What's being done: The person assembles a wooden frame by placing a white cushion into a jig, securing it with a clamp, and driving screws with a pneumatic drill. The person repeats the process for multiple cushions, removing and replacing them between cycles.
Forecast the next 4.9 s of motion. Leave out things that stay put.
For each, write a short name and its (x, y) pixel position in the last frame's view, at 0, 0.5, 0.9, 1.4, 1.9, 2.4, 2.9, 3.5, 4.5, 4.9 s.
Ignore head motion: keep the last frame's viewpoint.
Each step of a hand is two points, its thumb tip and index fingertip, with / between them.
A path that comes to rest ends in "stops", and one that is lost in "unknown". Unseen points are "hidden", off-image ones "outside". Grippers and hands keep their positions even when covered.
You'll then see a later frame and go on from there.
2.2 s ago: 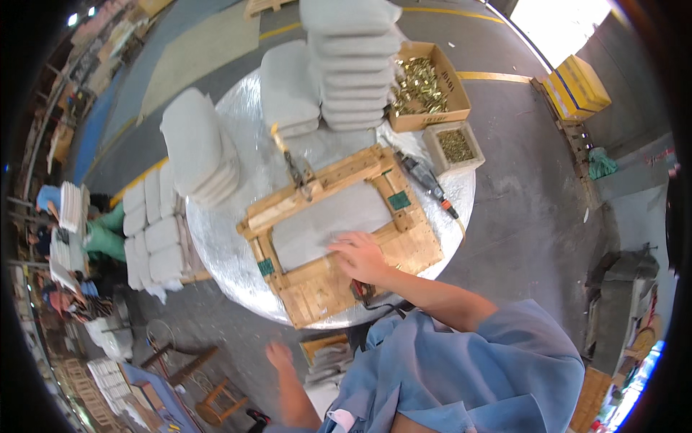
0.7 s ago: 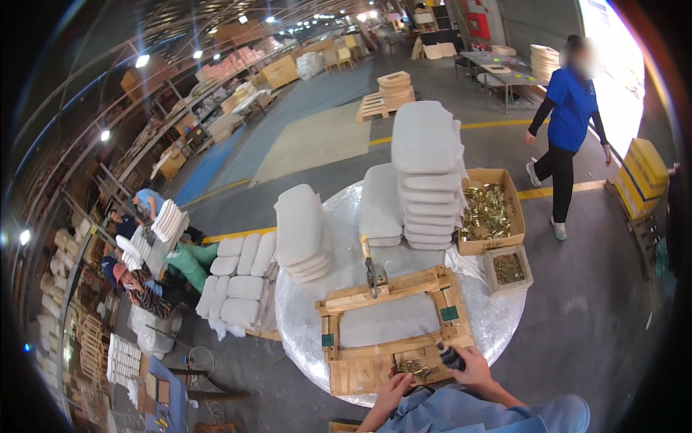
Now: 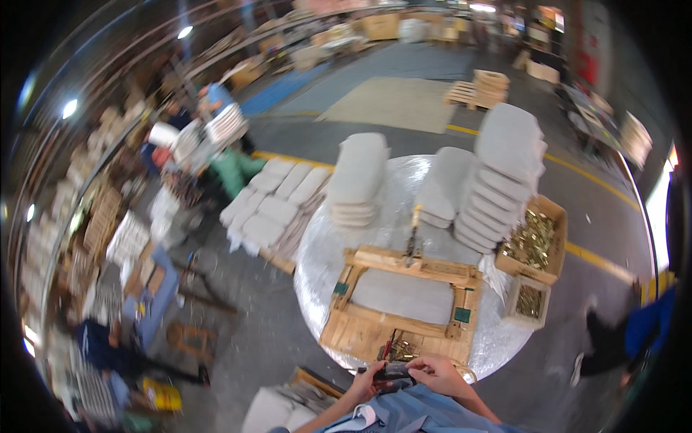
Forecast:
grey pneumatic drill with orange collar: (396, 372) (438, 349) (464, 345) (544, 335) (541, 325) (538, 327) (536, 342) (481, 359) (472, 362) (467, 355)
left hand: (380, 362)/(387, 362) (401, 342)/(419, 341) (386, 351)/(392, 351) (347, 404)/(344, 408) (358, 379)/(358, 383) (356, 388)/(354, 394) (364, 353)/(368, 356) (402, 311)/(417, 321) (381, 330)/(402, 333) (379, 333)/(402, 336)
right hand: (409, 376)/(408, 368) (420, 359)/(419, 333) (459, 339)/(463, 324) (536, 320)/(548, 319) (530, 310)/(544, 308) (528, 312)/(542, 313) (529, 323)/(546, 323) (463, 354)/(482, 338) (450, 359)/(469, 346) (445, 352)/(464, 339)

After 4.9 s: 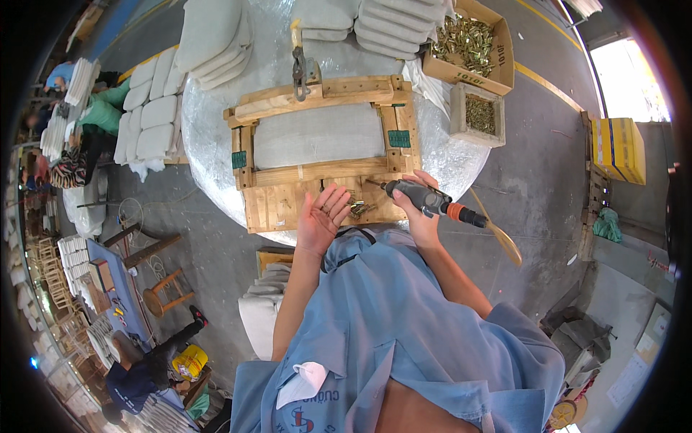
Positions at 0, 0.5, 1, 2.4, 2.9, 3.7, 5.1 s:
grey pneumatic drill with orange collar: (428, 199) (439, 207) (437, 214) (438, 214) (426, 220) (436, 222) (438, 216)
left hand: (306, 193)/(334, 185) (323, 195)/(339, 197) (337, 199)/(344, 200) (287, 210)/(303, 192) (291, 202)/(317, 186) (319, 212)/(325, 209) (319, 201)/(322, 201)
right hand: (396, 195)/(415, 173) (406, 201)/(424, 179) (402, 211)/(417, 186) (404, 214)/(421, 181) (388, 227)/(402, 189) (405, 224)/(419, 189) (407, 214)/(422, 183)

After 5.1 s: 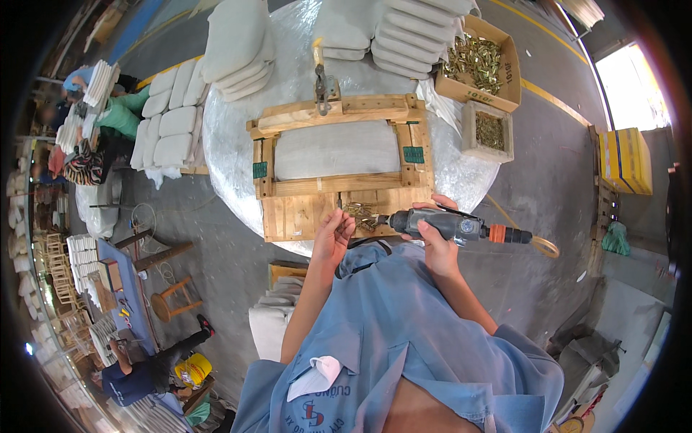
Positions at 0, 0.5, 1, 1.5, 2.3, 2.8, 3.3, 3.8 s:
grey pneumatic drill with orange collar: (450, 225) (450, 228) (461, 204) (475, 134) (452, 128) (449, 122) (446, 120) (428, 92)
left hand: (336, 212)/(339, 212) (346, 216)/(346, 210) (355, 206)/(355, 203) (385, 152)/(390, 140) (384, 153)/(392, 138) stops
right hand: (420, 223)/(434, 195) (422, 225)/(438, 197) (447, 197)/(449, 181) (441, 127)/(466, 114) (420, 123)/(443, 109) (414, 119)/(437, 103) (413, 118)/(435, 102) (400, 106)/(415, 88)

